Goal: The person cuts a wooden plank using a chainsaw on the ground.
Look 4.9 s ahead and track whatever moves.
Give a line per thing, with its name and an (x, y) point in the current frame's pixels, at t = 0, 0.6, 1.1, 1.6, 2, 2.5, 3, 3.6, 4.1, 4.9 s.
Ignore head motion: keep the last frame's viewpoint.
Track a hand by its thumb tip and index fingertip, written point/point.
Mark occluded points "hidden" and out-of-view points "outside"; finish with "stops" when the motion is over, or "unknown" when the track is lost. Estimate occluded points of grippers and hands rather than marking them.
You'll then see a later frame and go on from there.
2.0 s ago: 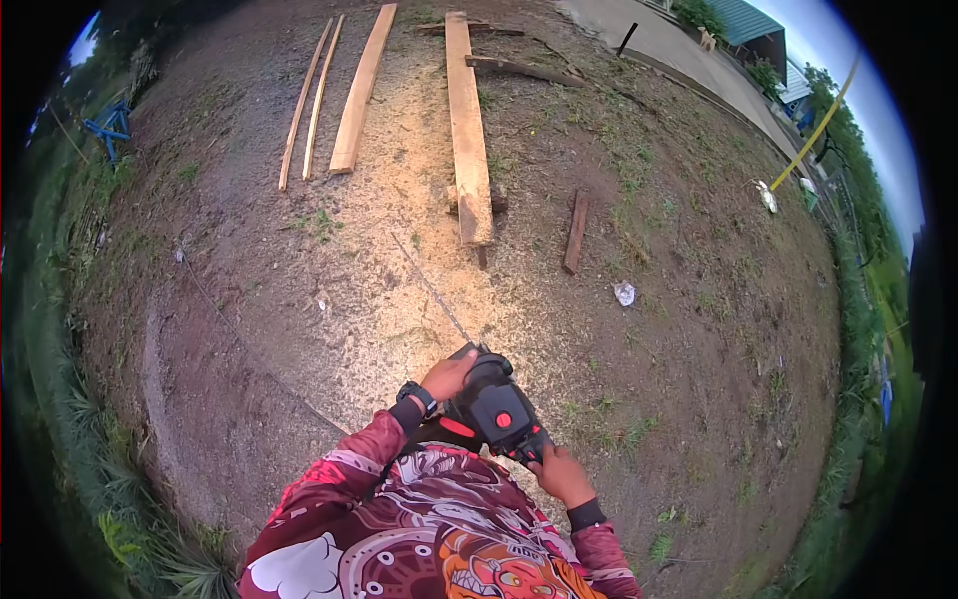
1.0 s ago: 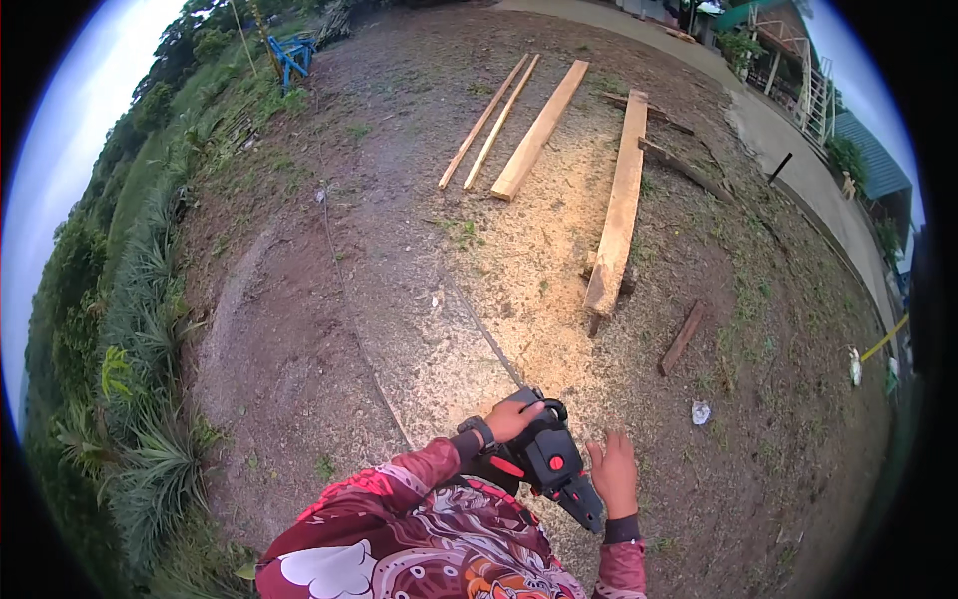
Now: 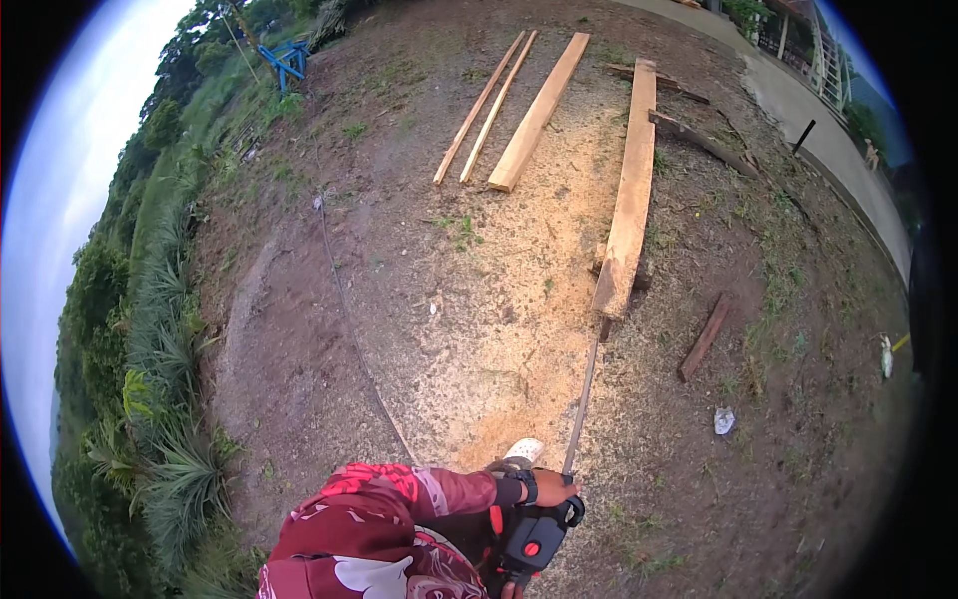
black and red chainsaw: (545, 521) (550, 509) (540, 490) (541, 474) (540, 471) (542, 471) (544, 470) (546, 461) (550, 451) (555, 435)
left hand: (584, 482)/(553, 493) (582, 470)/(560, 481) (565, 453)/(547, 463) (566, 437)/(548, 445) (564, 433)/(547, 442) (563, 434)/(548, 442) (567, 433)/(550, 441) (570, 425)/(554, 431) (572, 415)/(558, 421) (576, 399)/(564, 406)
right hand: (516, 554)/(512, 562) (519, 563)/(513, 570) (512, 541)/(508, 546) (515, 524)/(512, 529) (513, 521)/(510, 525) (516, 520)/(513, 525) (518, 518)/(513, 522) (521, 510)/(515, 516) (526, 501)/(520, 506) (531, 488)/(523, 493)

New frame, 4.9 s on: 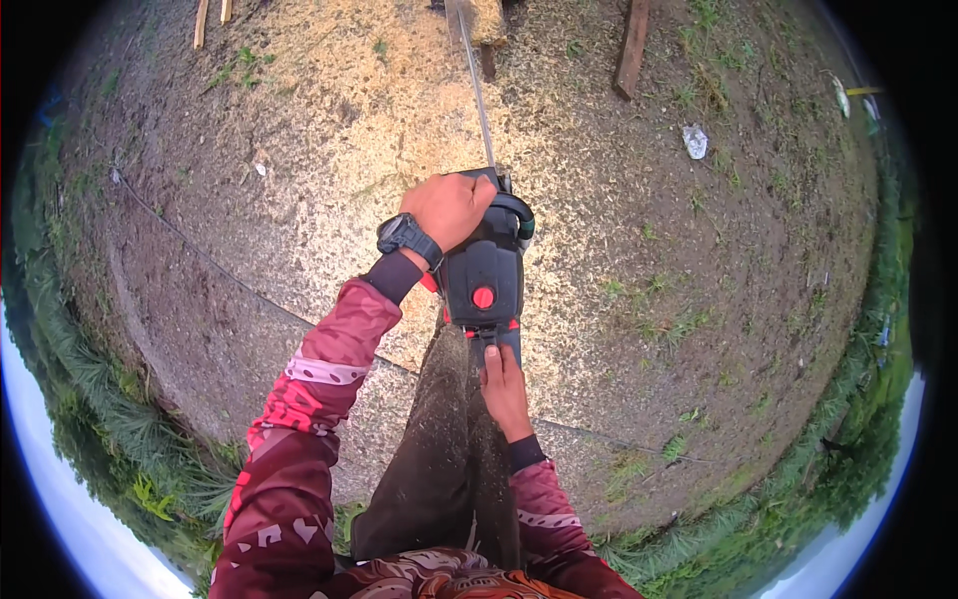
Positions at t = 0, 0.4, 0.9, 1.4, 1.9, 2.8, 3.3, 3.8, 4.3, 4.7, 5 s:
black and red chainsaw: (484, 252) (481, 239) (478, 222) (476, 200) (474, 181) (473, 144) (468, 121) (464, 101) (461, 83) (461, 66) (460, 59)
left hand: (485, 179)/(470, 198) (485, 160)/(465, 186) (480, 141)/(461, 166) (478, 119)/(460, 145) (475, 102)/(456, 126) (472, 64)/(456, 90) (468, 44)/(451, 69) (465, 25)/(449, 50) (460, 10)/(448, 36) outside/(443, 22) outside/(444, 17)
right hand: (493, 345)/(488, 351) (492, 335)/(486, 344) (488, 319)/(483, 326) (486, 302)/(480, 311) (483, 285)/(478, 294) (482, 245)/(475, 257) (478, 223)/(473, 240) (476, 205)/(468, 222) (474, 183)/(470, 204) (472, 165)/(467, 184) (471, 157)/(464, 178)

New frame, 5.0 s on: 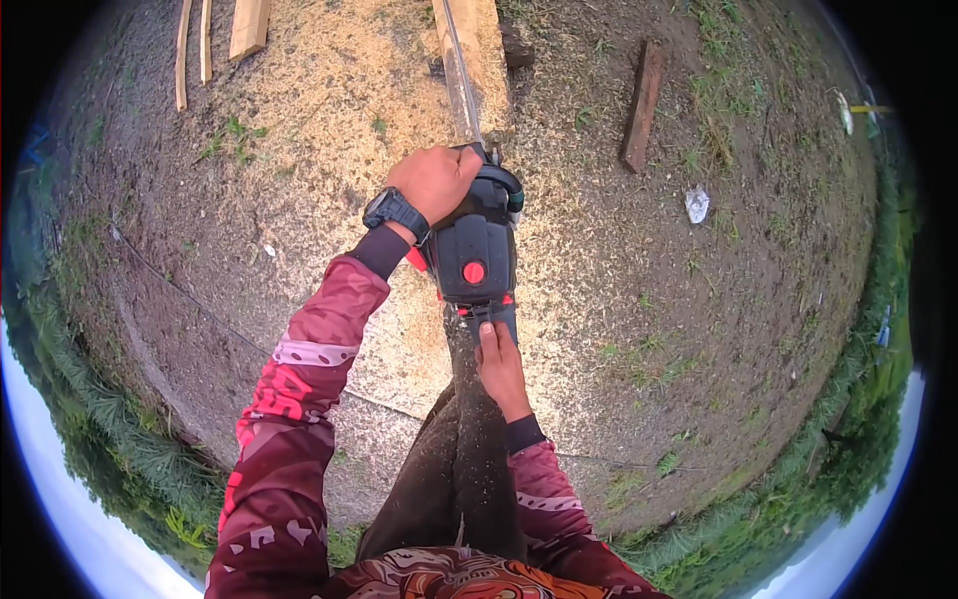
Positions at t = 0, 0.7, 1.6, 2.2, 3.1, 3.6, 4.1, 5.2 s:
black and red chainsaw: (474, 225) (468, 194) (465, 156) (459, 121) (453, 80) (448, 60) (443, 43) (434, 5)
left hand: (472, 148)/(456, 172) (465, 115)/(446, 140) (461, 76)/(443, 101) (455, 45)/(440, 71) (450, 8)/(437, 33) outside/(435, 15) outside/(428, 2) outside
right hand: (487, 323)/(480, 332) (482, 296)/(475, 305) (481, 261)/(473, 273) (476, 227)/(470, 241) (468, 184)/(464, 201) (465, 160)/(458, 178) (459, 140)/(453, 160) (449, 88)/(445, 113)

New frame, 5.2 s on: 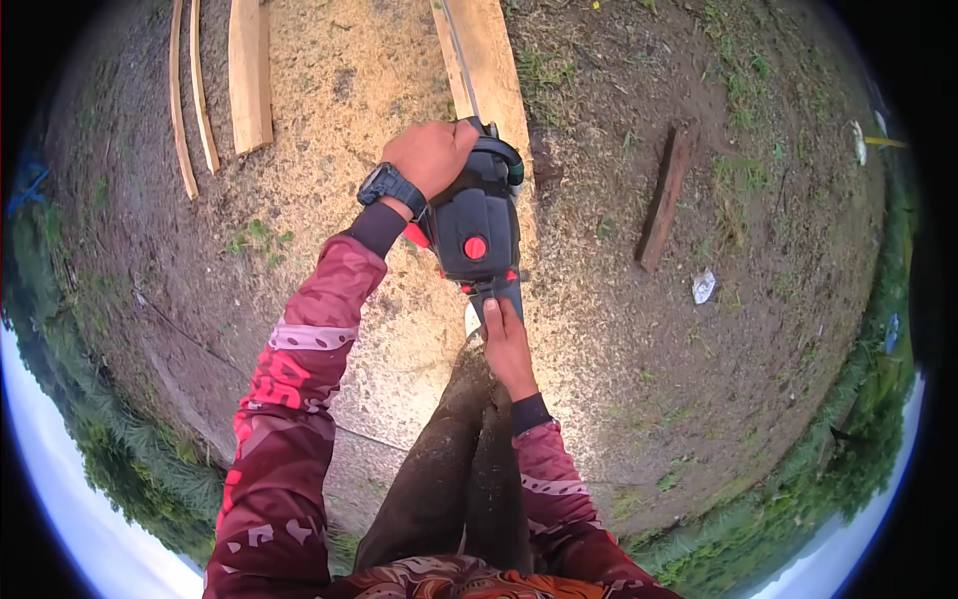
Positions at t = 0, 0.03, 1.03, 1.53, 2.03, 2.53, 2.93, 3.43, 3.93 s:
black and red chainsaw: (473, 199) (473, 196) (464, 148) (458, 125) (456, 104) (448, 84) (444, 67) (445, 52) (439, 37)
left hand: (471, 124)/(450, 145) (471, 122)/(450, 143) (457, 73)/(442, 97) (453, 51)/(436, 75) (450, 30)/(432, 56) (443, 11)/(430, 37) outside/(425, 22) outside/(422, 8) outside
right hand: (492, 300)/(487, 308) (492, 298)/(487, 306) (483, 253)/(478, 265) (476, 229)/(471, 247) (474, 207)/(469, 226) (470, 185)/(466, 205) (465, 165)/(461, 184) (462, 147)/(459, 165) (458, 130)/(458, 149)

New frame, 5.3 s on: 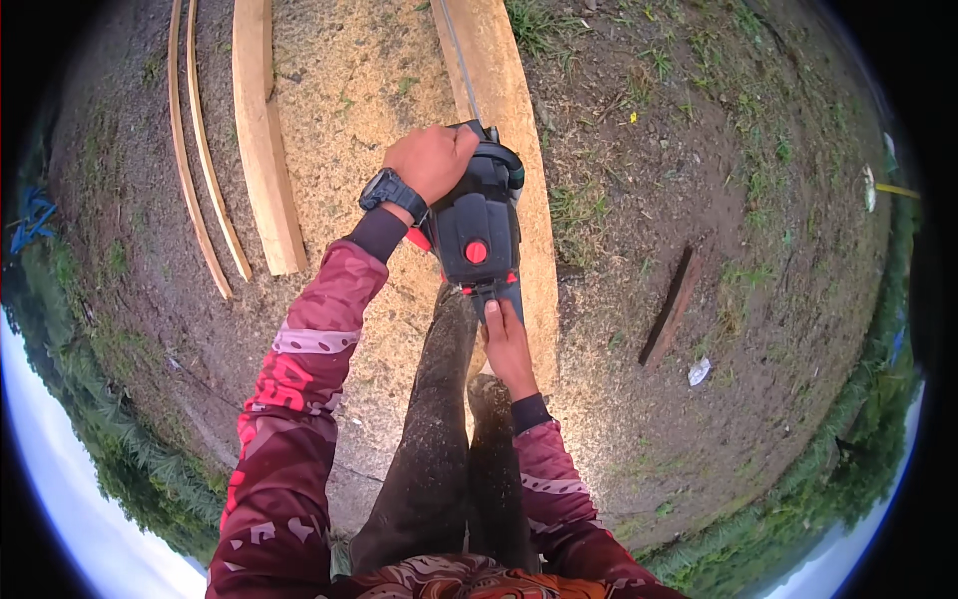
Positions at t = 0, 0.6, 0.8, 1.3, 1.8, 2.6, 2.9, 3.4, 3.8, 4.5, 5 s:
black and red chainsaw: (474, 204) (466, 171) (462, 159) (454, 135) (450, 107) (440, 73) (438, 55) (433, 30) (425, 16) (421, 5) outside
left hand: (467, 128)/(452, 148) (461, 93)/(442, 117) (459, 81)/(442, 104) (452, 55)/(431, 83) (444, 31)/(427, 57) outside/(418, 25) outside/(416, 12) outside outside outside outside
right hand: (492, 300)/(486, 311) (486, 272)/(481, 284) (484, 261)/(478, 273) (477, 239)/(473, 253) (472, 211)/(468, 226) (463, 173)/(457, 189) (459, 150)/(455, 168) (452, 119)/(449, 139) (446, 102)/(443, 124) (439, 87)/(436, 107) (437, 69)/(434, 90)

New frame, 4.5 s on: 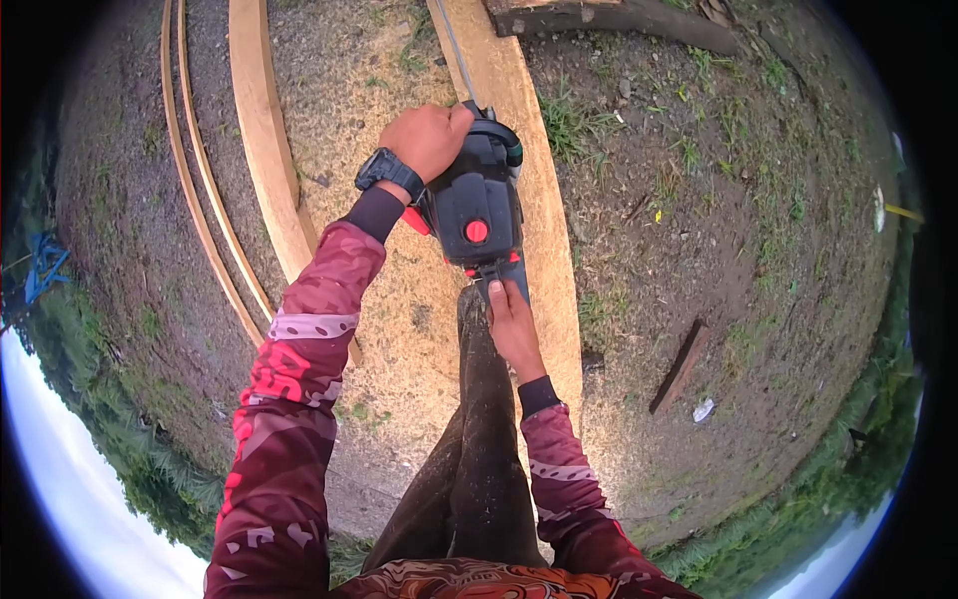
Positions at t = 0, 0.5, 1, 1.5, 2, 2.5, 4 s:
black and red chainsaw: (472, 183) (467, 160) (466, 135) (457, 111) (451, 85) (443, 65) (425, 13)
left hand: (463, 107)/(447, 128) (457, 82)/(443, 105) (451, 58)/(440, 80) (444, 33)/(425, 61) (439, 11)/(423, 37) outside/(418, 20) outside
right hand: (496, 280)/(491, 286) (493, 260)/(487, 268) (489, 238)/(486, 249) (483, 216)/(480, 230) (478, 187)/(476, 204) (469, 165)/(469, 184) (448, 101)/(449, 124)

